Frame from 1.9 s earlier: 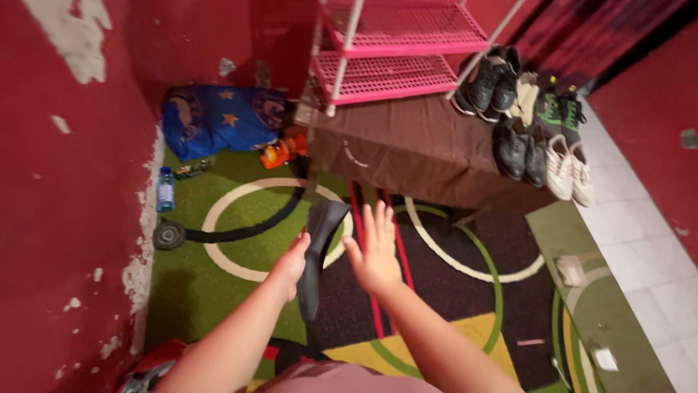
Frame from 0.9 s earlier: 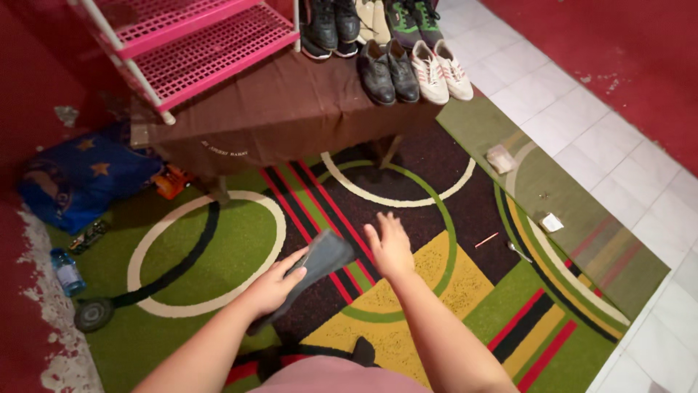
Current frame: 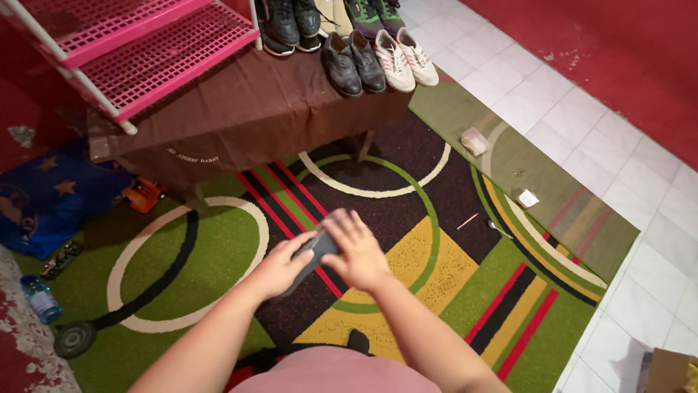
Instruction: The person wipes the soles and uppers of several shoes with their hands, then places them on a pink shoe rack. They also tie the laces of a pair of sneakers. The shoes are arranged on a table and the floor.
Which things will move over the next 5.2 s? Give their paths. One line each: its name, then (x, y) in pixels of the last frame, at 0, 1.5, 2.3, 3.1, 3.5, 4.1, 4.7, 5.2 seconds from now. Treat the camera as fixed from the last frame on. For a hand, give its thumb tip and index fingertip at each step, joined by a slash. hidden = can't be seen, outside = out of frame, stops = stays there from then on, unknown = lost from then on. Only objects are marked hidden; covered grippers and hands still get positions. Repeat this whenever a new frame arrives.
dark gray flat shoe: (311, 255) (330, 247) (347, 238) (348, 171) (355, 130) (298, 98) (243, 120) (246, 77)
left hand: (309, 254)/(312, 232) (321, 247)/(327, 234) (339, 216)/(345, 208) (330, 156)/(351, 159) (339, 115)/(365, 120) (281, 82)/(311, 86) (222, 95)/(238, 100) (231, 80)/(250, 87)
right hand: (323, 255)/(332, 215) (380, 213)/(402, 183) (391, 230)/(406, 195) (416, 196)/(419, 175) (384, 180)/(385, 158) (304, 118)/(295, 87) (215, 41)/(218, 32) (259, 86)/(247, 57)

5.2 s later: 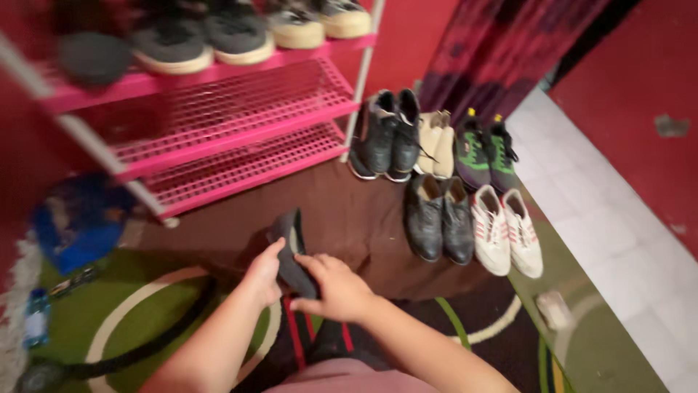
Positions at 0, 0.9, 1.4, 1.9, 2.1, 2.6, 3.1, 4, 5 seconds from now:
dark gray flat shoe: (292, 257) (413, 198) (396, 197) (359, 168) (329, 149) (154, 82) (45, 45) (41, 38) (62, 36)
left hand: (281, 237)/(300, 247) (324, 178)/(328, 191) (326, 144)/(354, 160) (299, 139)/(317, 158) (243, 131)/(256, 142) (35, 95)/(38, 108) (37, 74)/(20, 54) (61, 62)/(59, 41) (98, 92)/(65, 51)
right hand: (293, 307)/(297, 256) (463, 198)/(434, 195) (450, 209)/(425, 203) (429, 162)/(392, 161) (406, 129)/(364, 127) (209, 136)/(213, 94) (86, 120)/(42, 75) (76, 102)/(28, 70) (61, 74)/(90, 19)

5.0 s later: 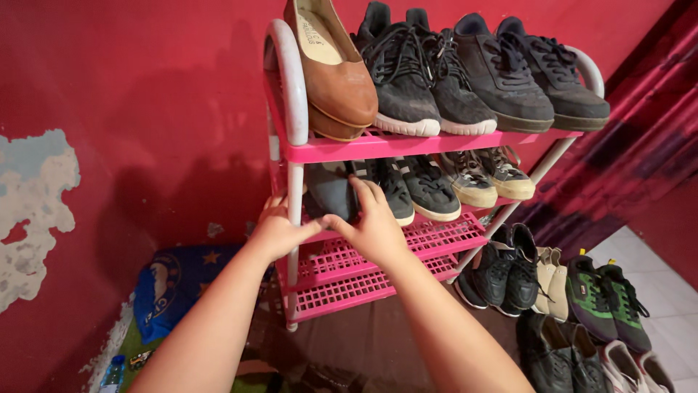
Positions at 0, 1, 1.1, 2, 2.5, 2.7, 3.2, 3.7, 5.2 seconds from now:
dark gray flat shoe: (334, 191) (330, 189) (329, 189) (336, 188) (315, 199) (313, 203) (321, 197) (316, 191) (327, 195)
left hand: (326, 224)/(300, 186) (330, 234)/(307, 184) (330, 233)/(307, 185) (329, 230)/(305, 186) (326, 238)/(309, 207) (324, 239)/(292, 192) (319, 225)/(307, 193) (325, 229)/(309, 192) (331, 227)/(303, 180)
right hand: (328, 220)/(355, 178) (324, 211)/(345, 174) (324, 211)/(345, 174) (334, 205)/(363, 175) (310, 222)/(324, 179) (310, 232)/(316, 184) (311, 215)/(344, 177) (308, 202)/(328, 165) (346, 199)/(342, 181)

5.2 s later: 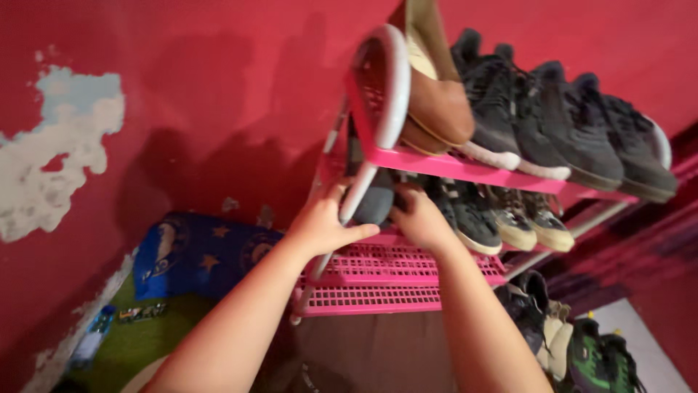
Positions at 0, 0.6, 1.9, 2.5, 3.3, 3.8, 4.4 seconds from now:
left hand: (375, 232)/(355, 179) (369, 231)/(347, 179) outside outside outside/(545, 387) (589, 386)/(582, 380) (618, 377)/(619, 354)
right hand: (389, 208)/(388, 189) (382, 230)/(384, 190) outside outside outside outside (634, 386)/(648, 373)

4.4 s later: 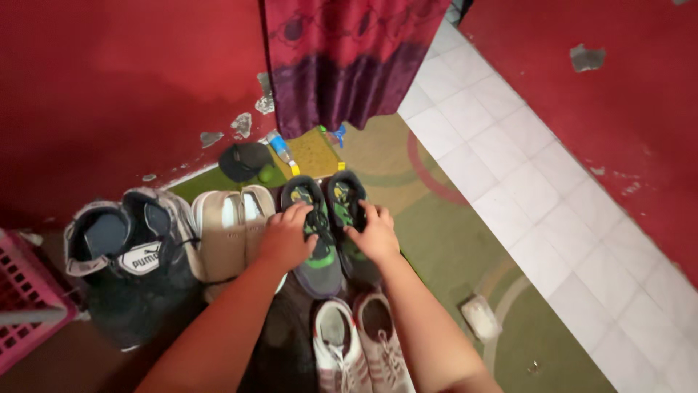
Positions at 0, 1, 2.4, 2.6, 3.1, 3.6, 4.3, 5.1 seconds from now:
green and gray sneaker: (312, 235) (322, 212) (342, 380) (345, 380) (343, 374) (343, 366) (342, 370) (330, 369)
green and gray sneaker: (353, 227) (371, 193) (406, 378) (404, 382) outside (394, 359) stops
left hand: (316, 238)/(310, 207) (312, 222)/(316, 203) outside/(345, 352) outside/(346, 356) (354, 379)/(367, 351) (351, 350)/(344, 339) (313, 373)/(312, 385) (344, 367)/(338, 333)
right hand: (345, 231)/(362, 199) (356, 217)/(381, 187) (358, 390)/(376, 379) outside outside (404, 365)/(404, 352) (353, 365)/(365, 360) outside

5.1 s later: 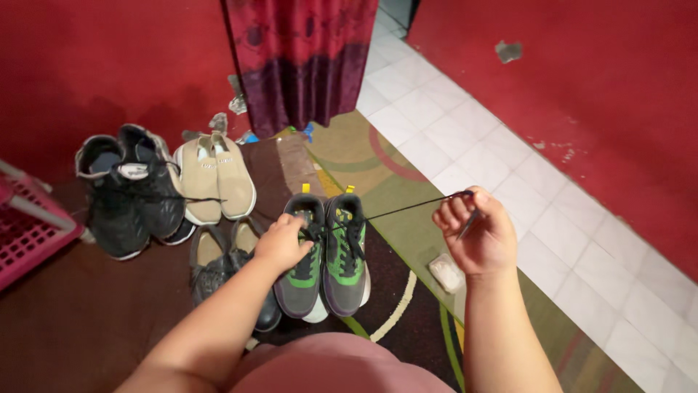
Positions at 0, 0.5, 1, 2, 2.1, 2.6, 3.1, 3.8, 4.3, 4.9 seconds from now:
green and gray sneaker: (301, 257) (294, 261) (303, 263) (312, 262) (311, 259) (306, 257) (306, 257) (312, 249) (318, 243) (318, 243)
green and gray sneaker: (346, 254) (346, 254) (346, 254) (346, 254) (346, 254) (346, 254) (346, 254) (355, 240) (362, 242) (360, 252)
left hand: (310, 246)/(304, 224) (303, 233)/(302, 235) (243, 184)/(230, 172) (309, 260)/(310, 249) (311, 261)/(312, 250) (265, 186)/(263, 188) (225, 188)/(231, 188) (337, 231)/(337, 222) (356, 244)/(366, 214) (358, 246)/(362, 226)
right hand: (482, 195)/(474, 212) (336, 254)/(337, 249) (309, 256)/(313, 259) (335, 261)/(340, 249) (323, 263)/(331, 244) (348, 246)/(354, 253) (320, 267)/(333, 260) (348, 270)/(353, 264) (371, 252)/(378, 253) (391, 280)/(396, 279)

